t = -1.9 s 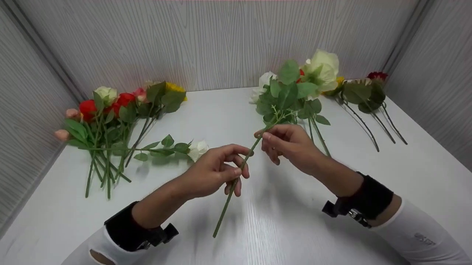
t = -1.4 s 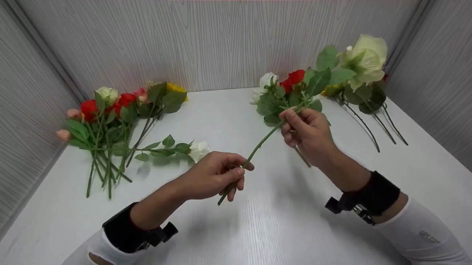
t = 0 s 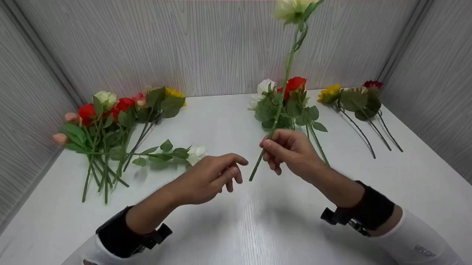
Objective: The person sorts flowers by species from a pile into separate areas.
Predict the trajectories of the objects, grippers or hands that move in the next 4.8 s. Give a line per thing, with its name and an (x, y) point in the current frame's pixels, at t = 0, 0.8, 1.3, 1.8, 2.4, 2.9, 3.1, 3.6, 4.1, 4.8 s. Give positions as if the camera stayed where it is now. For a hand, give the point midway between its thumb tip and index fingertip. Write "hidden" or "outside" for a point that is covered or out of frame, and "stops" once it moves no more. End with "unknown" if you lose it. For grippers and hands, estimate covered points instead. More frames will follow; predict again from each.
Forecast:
cream rose with broad leaves: (288, 74) (291, 94) (292, 104) (290, 109) stops
white rose: (151, 155) (151, 155) (155, 159) (151, 159) (153, 142) (167, 122) (170, 117) (183, 112) (211, 127) (226, 126)
left hand: (240, 165) (162, 128) (145, 151) (139, 158) (153, 147) (165, 128) (168, 124) (192, 126) (224, 143) (218, 139)
right hand: (259, 145) (299, 139) (308, 143) (307, 146) (302, 141) (289, 141) (282, 143) (260, 159) (243, 181) (251, 179)

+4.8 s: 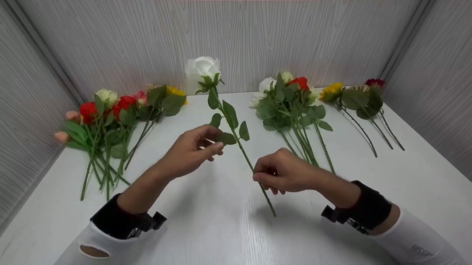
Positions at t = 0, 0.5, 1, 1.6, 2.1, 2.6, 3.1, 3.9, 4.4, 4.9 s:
white rose: (230, 125) (255, 109) (284, 103) (299, 104) (297, 115) stops
yellow sunflower: (157, 116) (157, 116) (157, 116) (157, 116) (157, 116) (164, 115) (178, 113) (183, 122) (186, 115) (202, 90)
beige sunflower: (150, 116) (150, 116) (150, 116) (150, 116) (152, 116) (158, 114) (173, 104) (176, 120) stops
left hand: (221, 138) (179, 125) (147, 134) (135, 154) (133, 157) (143, 155) (158, 144) (146, 155) (157, 149) (179, 140)
right hand: (254, 178) (264, 154) (281, 137) (298, 128) (301, 135) (297, 134) (294, 131) (291, 132) (290, 132) (278, 134)

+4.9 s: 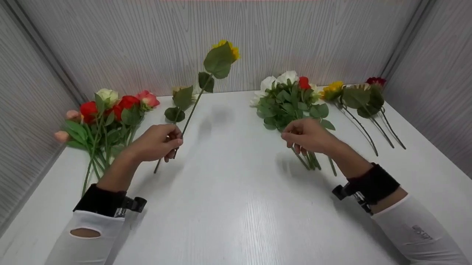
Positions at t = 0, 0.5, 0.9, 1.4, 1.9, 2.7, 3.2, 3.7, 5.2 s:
yellow sunflower: (203, 89) (240, 91) (266, 101) (291, 110) (296, 104) (305, 81) (310, 69) (336, 62) hidden
left hand: (180, 140) (211, 152) (230, 167) (240, 180) (236, 185) (239, 167) (221, 149) (200, 136) (164, 153)
right hand: (279, 134) (264, 147) (252, 158) (250, 158) (257, 148) (255, 158) (271, 137) (302, 121) unknown

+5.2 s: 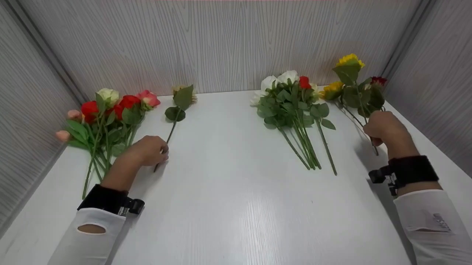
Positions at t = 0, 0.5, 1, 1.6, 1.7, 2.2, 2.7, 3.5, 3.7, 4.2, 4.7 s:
beige sunflower: (176, 119) (173, 122) (173, 123) (180, 118) (181, 116) (188, 107) (199, 102) (222, 93) (230, 93) (258, 102) (280, 115)
left hand: (165, 152) (161, 157) (155, 158) (163, 154) (165, 153) (169, 147) (180, 145) (200, 145) (204, 147) (229, 164) (242, 182)

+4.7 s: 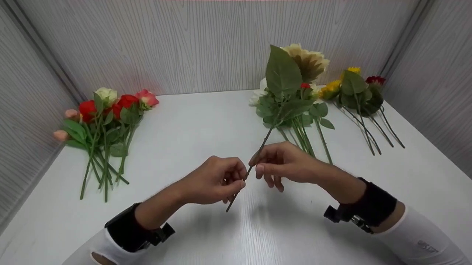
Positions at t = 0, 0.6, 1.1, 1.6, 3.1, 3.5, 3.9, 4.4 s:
beige sunflower: (280, 115) (295, 109) (303, 108) (311, 99) (305, 78) (307, 73) (320, 68) (351, 68)
left hand: (241, 182) (235, 183) (225, 179) (227, 179) (231, 176) (217, 156) (188, 133) (128, 124)
right hand: (252, 165) (260, 145) (263, 139) (266, 134) (262, 150) (271, 136) (285, 124) (314, 110)

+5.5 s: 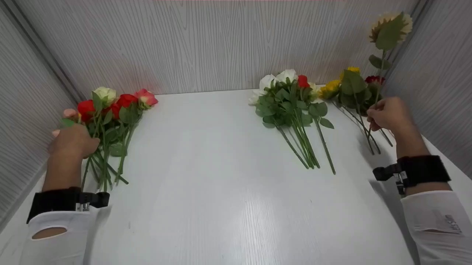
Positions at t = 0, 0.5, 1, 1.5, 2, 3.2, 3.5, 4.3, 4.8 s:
beige sunflower: (381, 74) (378, 94) (371, 103) stops
cream rose with narrow leaves: (97, 131) (98, 127) (100, 123) (113, 103) (151, 99) (223, 130) (223, 131) (227, 129) (240, 116)
right hand: (365, 109) (370, 124) (368, 127) (358, 119) (341, 107) (255, 179) (250, 193) (253, 189) (259, 175)

